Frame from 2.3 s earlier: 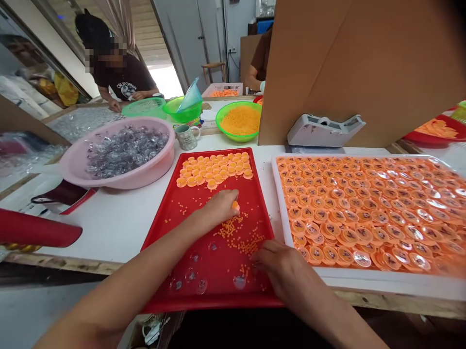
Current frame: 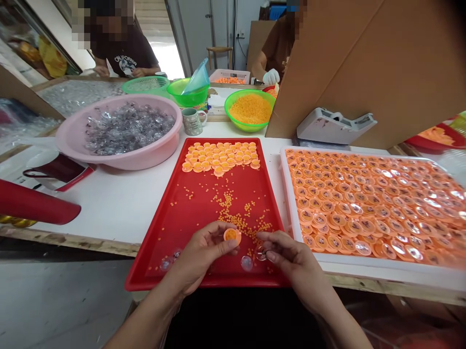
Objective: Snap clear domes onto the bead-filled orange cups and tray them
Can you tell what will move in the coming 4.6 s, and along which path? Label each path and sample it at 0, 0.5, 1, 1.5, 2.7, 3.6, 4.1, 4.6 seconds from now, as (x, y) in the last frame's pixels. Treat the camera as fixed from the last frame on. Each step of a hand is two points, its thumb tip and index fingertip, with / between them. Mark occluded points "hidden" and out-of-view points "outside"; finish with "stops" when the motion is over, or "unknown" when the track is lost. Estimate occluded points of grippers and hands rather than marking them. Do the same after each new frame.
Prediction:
orange bead-filled cup: (232, 237) (234, 237) (244, 239) (251, 241) (249, 242) (254, 241) (253, 239) (254, 243)
clear plastic dome: (261, 252) (258, 257) (255, 247) (252, 238) (249, 237) (254, 235) stops
left hand: (239, 239)/(237, 230) (236, 232)/(237, 223) (247, 234)/(249, 226) (255, 246)/(258, 230) (250, 246)/(254, 233) (254, 249)/(256, 230) (256, 247)/(254, 233) (257, 251)/(260, 241)
right hand: (265, 251)/(257, 237) (260, 253)/(259, 247) (258, 246)/(260, 248) (256, 244)/(257, 243) (257, 248)/(259, 246) (261, 247)/(260, 239) (260, 244)/(257, 239) (260, 243)/(258, 243)

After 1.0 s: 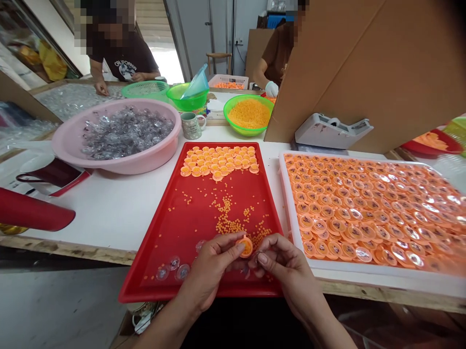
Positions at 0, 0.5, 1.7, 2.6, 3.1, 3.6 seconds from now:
orange bead-filled cup: (245, 247) (252, 249) (249, 250) (254, 250) (253, 247) (255, 251)
clear plastic dome: (256, 255) (253, 246) (249, 244) (254, 243) stops
left hand: (248, 242)/(250, 233) (255, 254)/(258, 237) (250, 254)/(255, 241) (255, 257)/(256, 238) (256, 256)/(254, 241) (258, 260)/(261, 249)
right hand: (258, 254)/(261, 256) (256, 252)/(258, 251) (258, 256)/(259, 254) (262, 256)/(261, 248) (261, 252)/(258, 247) (261, 252)/(259, 252)

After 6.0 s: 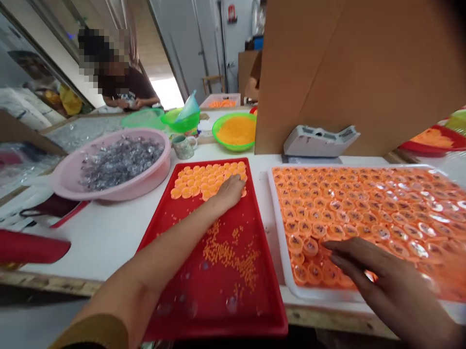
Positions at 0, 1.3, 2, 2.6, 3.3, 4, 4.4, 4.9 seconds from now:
orange bead-filled cup: hidden (207, 286) (206, 291) (208, 291) (211, 288) (216, 298) (215, 287) (215, 286)
right hand: (336, 262)/(326, 253) (249, 288)/(241, 292) (233, 291)/(233, 286) (237, 285)/(239, 282) (242, 281)/(242, 272) (238, 299)/(223, 307) (232, 294)/(233, 295) (237, 291)/(232, 294)

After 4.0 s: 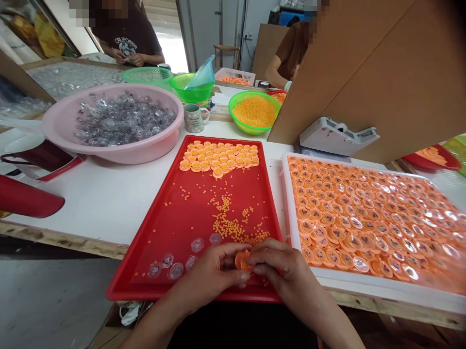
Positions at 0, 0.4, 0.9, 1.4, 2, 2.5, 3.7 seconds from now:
orange bead-filled cup: (243, 262) (242, 253) (243, 252) (244, 250) (244, 254) (243, 254) (240, 259)
clear plastic dome: (246, 260) (243, 255) (244, 253) (245, 250) hidden hidden (240, 252)
left hand: (255, 275)/(257, 252) (249, 266)/(253, 241) (251, 265)/(254, 241) (250, 260)/(250, 238) (249, 260)/(254, 239) (247, 261)/(254, 240) (239, 265)/(247, 245)
right hand: (256, 265)/(244, 270) (250, 261)/(251, 262) (255, 259)/(252, 261) (258, 256)/(253, 260) (255, 256)/(246, 255) (257, 260)/(249, 259) (252, 263)/(248, 252)

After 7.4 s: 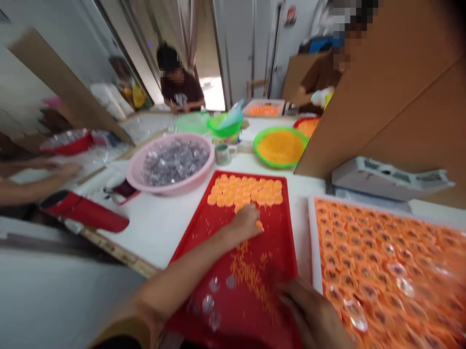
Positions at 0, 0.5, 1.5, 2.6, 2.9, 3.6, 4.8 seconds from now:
orange bead-filled cup: (258, 226) (215, 249) (246, 268) (257, 274) (257, 275) (259, 276) hidden
clear plastic dome: hidden hidden (264, 282) (257, 268) (258, 269) (260, 270) hidden
left hand: (266, 228)/(261, 225) (223, 254)/(225, 249) (249, 261)/(254, 255) (255, 281)/(262, 264) (256, 281)/(263, 268) (257, 282)/(259, 266) unknown
right hand: (287, 294)/(278, 296) (236, 302)/(225, 305) (265, 276)/(265, 274) (266, 284)/(263, 280) (269, 288)/(266, 281) (268, 285)/(265, 269) unknown

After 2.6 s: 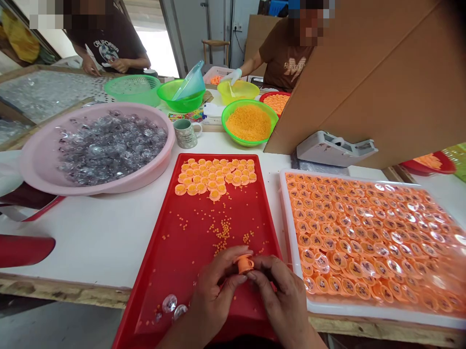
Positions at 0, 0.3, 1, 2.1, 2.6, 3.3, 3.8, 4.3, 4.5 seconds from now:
orange bead-filled cup: (192, 190) (192, 190) (192, 190) hidden hidden (181, 247) (209, 261) (226, 252) (233, 248)
clear plastic dome: hidden hidden hidden hidden hidden hidden (233, 271) (250, 264) (253, 264)
right hand: (255, 269)/(252, 267) (260, 274)/(257, 271) (258, 271)/(254, 257) outside unknown

